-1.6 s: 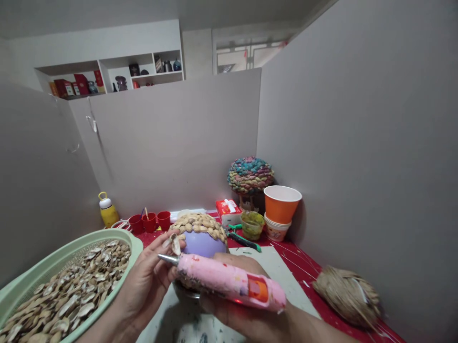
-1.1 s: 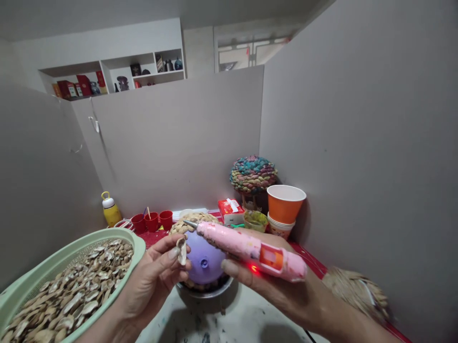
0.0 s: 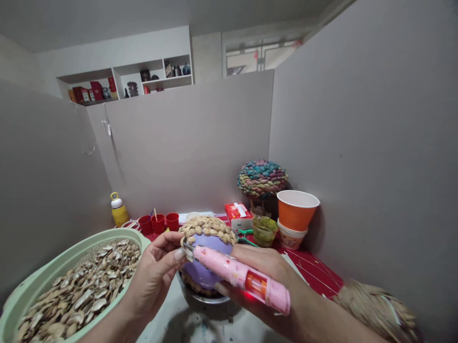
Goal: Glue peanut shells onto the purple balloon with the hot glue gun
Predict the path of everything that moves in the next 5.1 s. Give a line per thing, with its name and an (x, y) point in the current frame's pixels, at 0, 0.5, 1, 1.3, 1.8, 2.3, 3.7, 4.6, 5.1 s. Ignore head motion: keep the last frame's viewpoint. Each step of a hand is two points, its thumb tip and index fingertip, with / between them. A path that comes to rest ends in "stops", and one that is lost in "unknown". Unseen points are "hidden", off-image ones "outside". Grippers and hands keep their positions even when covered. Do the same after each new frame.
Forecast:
peanut shell half: (188, 251) (188, 251) (189, 253) (189, 254) (187, 253) (185, 250) (179, 241) (176, 240) (184, 248)
left hand: (185, 250)/(182, 237) (185, 252)/(183, 241) (187, 254)/(183, 241) (185, 253)/(182, 240) (185, 252)/(179, 235) (181, 249)/(175, 232) (176, 244)/(166, 228) (173, 242)/(163, 226) (183, 251)/(173, 231)
right hand: (217, 280)/(225, 287) (218, 280)/(234, 289) (217, 279)/(230, 287) (218, 276)/(231, 284) (220, 275)/(233, 286) (219, 275)/(237, 287) (219, 277)/(241, 290) (222, 280)/(232, 292) (218, 277)/(238, 289)

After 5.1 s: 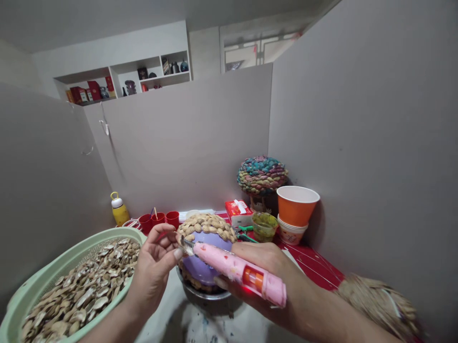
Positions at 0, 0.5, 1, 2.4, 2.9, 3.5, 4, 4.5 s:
pink hot glue gun: (235, 269) (234, 271) (234, 272) (233, 273) (254, 224) (245, 214) stops
purple balloon with peanut shells: (205, 251) (205, 251) (205, 251) (205, 251) (205, 251) (216, 251) stops
peanut shell half: (185, 246) (186, 248) (184, 246) (178, 237) (171, 240) (199, 235) (211, 227) (205, 231)
left hand: (183, 248)/(173, 229) (185, 250)/(175, 231) (184, 248)/(173, 230) (174, 239)/(163, 225) (167, 242)/(154, 225) (193, 244)/(201, 239) (204, 236)/(211, 242) unknown
right hand: (218, 274)/(239, 285) (220, 276)/(240, 286) (221, 278)/(241, 288) (228, 279)/(245, 289) (234, 231)/(232, 233) (229, 222)/(223, 220) (231, 221)/(224, 214) (231, 222)/(226, 219)

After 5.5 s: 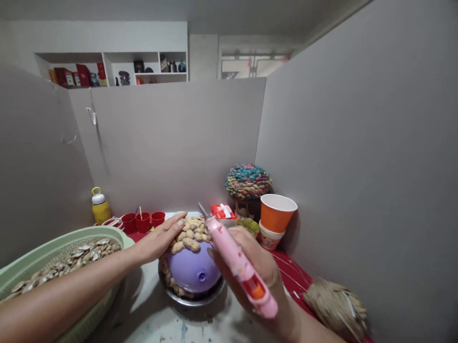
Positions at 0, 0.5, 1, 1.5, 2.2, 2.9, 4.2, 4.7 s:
pink hot glue gun: (236, 262) (219, 271) (214, 272) (209, 273) (215, 267) (217, 264) (252, 244) (220, 256)
purple balloon with peanut shells: (192, 259) (188, 269) (186, 272) (186, 271) (190, 269) (190, 268) (198, 264) (191, 268)
left hand: (185, 221)/(188, 214) (191, 234)/(192, 219) (192, 236)/(194, 222) (193, 237)/(195, 223) (192, 240)/(195, 226) (195, 251)/(195, 230) (197, 253)/(192, 221) (195, 251)/(196, 231)
right hand: (217, 249)/(214, 240) (204, 261)/(199, 253) (205, 265)/(196, 253) (201, 267)/(195, 254) (208, 257)/(200, 255) (207, 256)/(203, 256) (223, 245)/(222, 238) (207, 257)/(218, 269)

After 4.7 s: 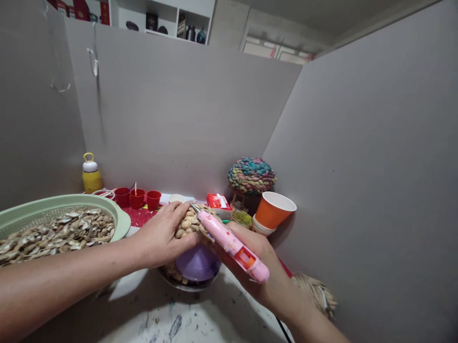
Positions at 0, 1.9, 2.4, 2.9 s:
pink hot glue gun: (230, 243) (236, 235) (233, 232) (288, 206)
purple balloon with peanut shells: (193, 250) (192, 250) (196, 242) (203, 238)
right hand: (215, 242)/(225, 256) (212, 244)/(200, 223) (213, 242)/(203, 210) (255, 207)/(244, 209)

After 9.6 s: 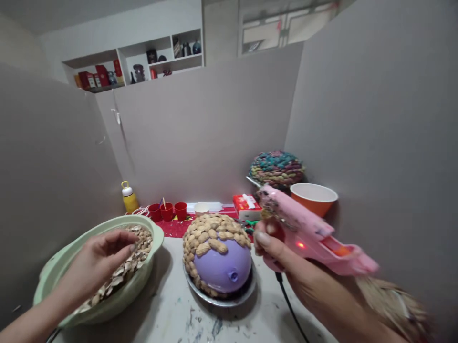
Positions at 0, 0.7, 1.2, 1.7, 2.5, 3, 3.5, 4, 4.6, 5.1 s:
pink hot glue gun: (283, 226) (274, 211) (272, 210) (274, 210) (279, 265) (305, 320) (319, 318) (325, 334) (308, 334) outside
purple balloon with peanut shells: (218, 254) (231, 254) (234, 255) (232, 254) (219, 249) stops
peanut shell half: (134, 244) (225, 243) (224, 240) (229, 242) (224, 299) (239, 305) outside (251, 321) (253, 336) outside
left hand: (138, 247)/(139, 245) (218, 237)/(219, 243) (226, 239)/(228, 247) (232, 232)/(232, 236) (220, 293)/(220, 298) (235, 297)/(234, 303) outside (253, 320)/(250, 326) (255, 332)/(251, 333) (254, 336)/(251, 342)

